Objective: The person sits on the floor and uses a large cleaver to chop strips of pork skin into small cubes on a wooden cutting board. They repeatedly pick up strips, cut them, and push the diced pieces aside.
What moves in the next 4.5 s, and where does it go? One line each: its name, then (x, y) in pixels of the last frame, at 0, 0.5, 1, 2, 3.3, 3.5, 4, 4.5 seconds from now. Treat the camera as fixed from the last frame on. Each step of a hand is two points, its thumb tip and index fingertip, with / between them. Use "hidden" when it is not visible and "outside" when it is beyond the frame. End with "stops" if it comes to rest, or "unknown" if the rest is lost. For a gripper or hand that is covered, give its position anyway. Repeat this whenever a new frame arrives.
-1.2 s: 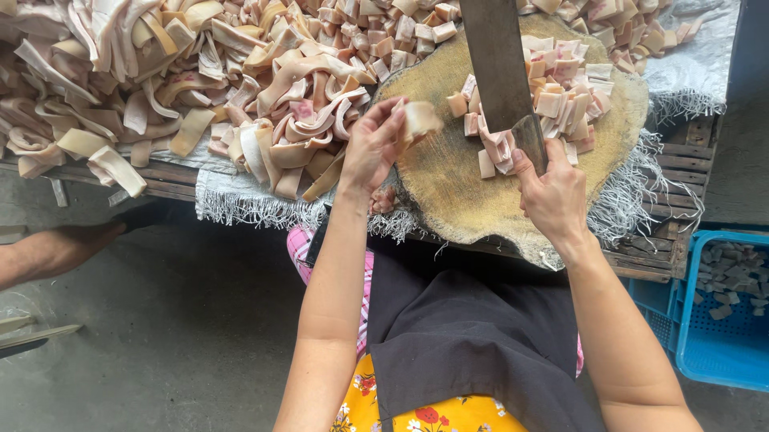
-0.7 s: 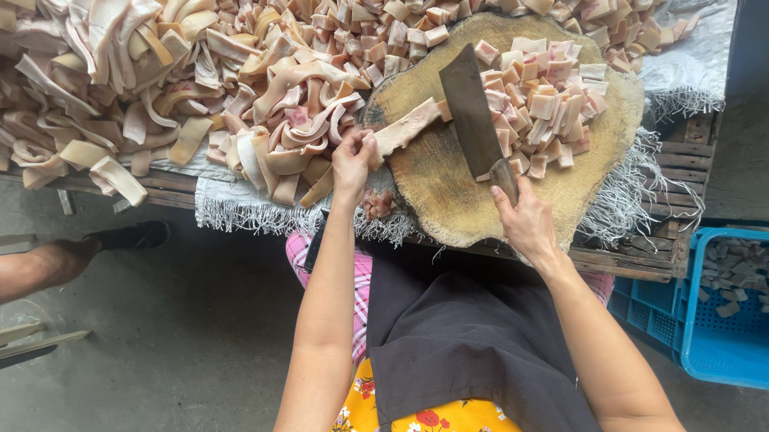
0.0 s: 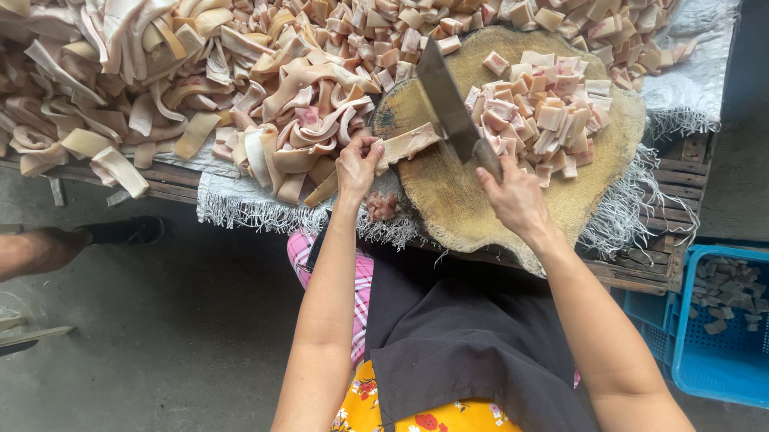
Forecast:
large steel cleaver: (451, 108) (436, 124) (445, 93) (462, 124) (430, 126) (474, 120) (648, 119) (594, 123)
pale strip of pork skin: (406, 144) (412, 150) (426, 142) (418, 151) (424, 156) (430, 158) (473, 161) hidden
small heap of diced pork skin cubes: (537, 114) (537, 114) (537, 114) (537, 114) (537, 114) (537, 114) (537, 114) (527, 100)
left hand: (382, 145)/(377, 140) (391, 145)/(385, 141) (408, 142)/(404, 138) (406, 146)/(404, 143) (418, 154)/(411, 140) (428, 159)/(421, 148) (493, 176)/(457, 119) (537, 163)/(526, 115)
right hand: (480, 168)/(494, 167) (464, 180)/(482, 167) (463, 175)/(483, 163) (490, 189)/(506, 182) (463, 191)/(481, 186) (495, 189)/(499, 193) (611, 204)/(623, 207) (551, 195)/(564, 204)

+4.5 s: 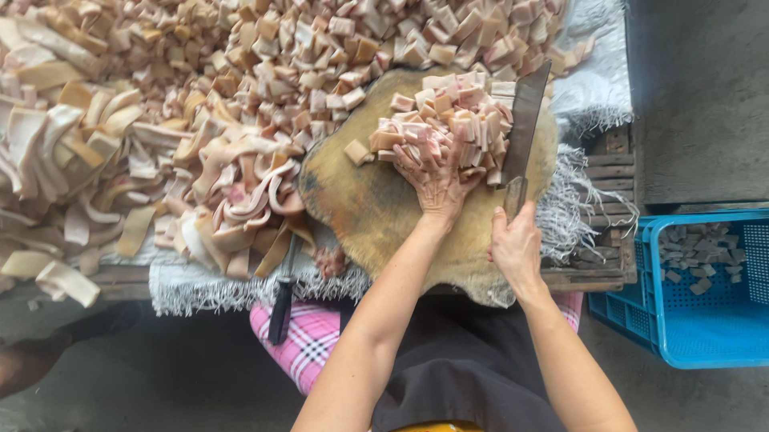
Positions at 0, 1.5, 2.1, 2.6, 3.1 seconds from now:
large steel cleaver: (525, 132) (532, 23) (543, 98) (553, 99) (556, 108)
small heap of diced pork skin cubes: (447, 124) outside hidden hidden hidden
left hand: (486, 173)/(461, 132) (404, 26)/outside outside (463, 8)/outside outside
right hand: (497, 206)/(513, 212) (536, 111)/(554, 101) (542, 167)/(558, 162) (547, 169)/(558, 170) (547, 175)/(561, 178)

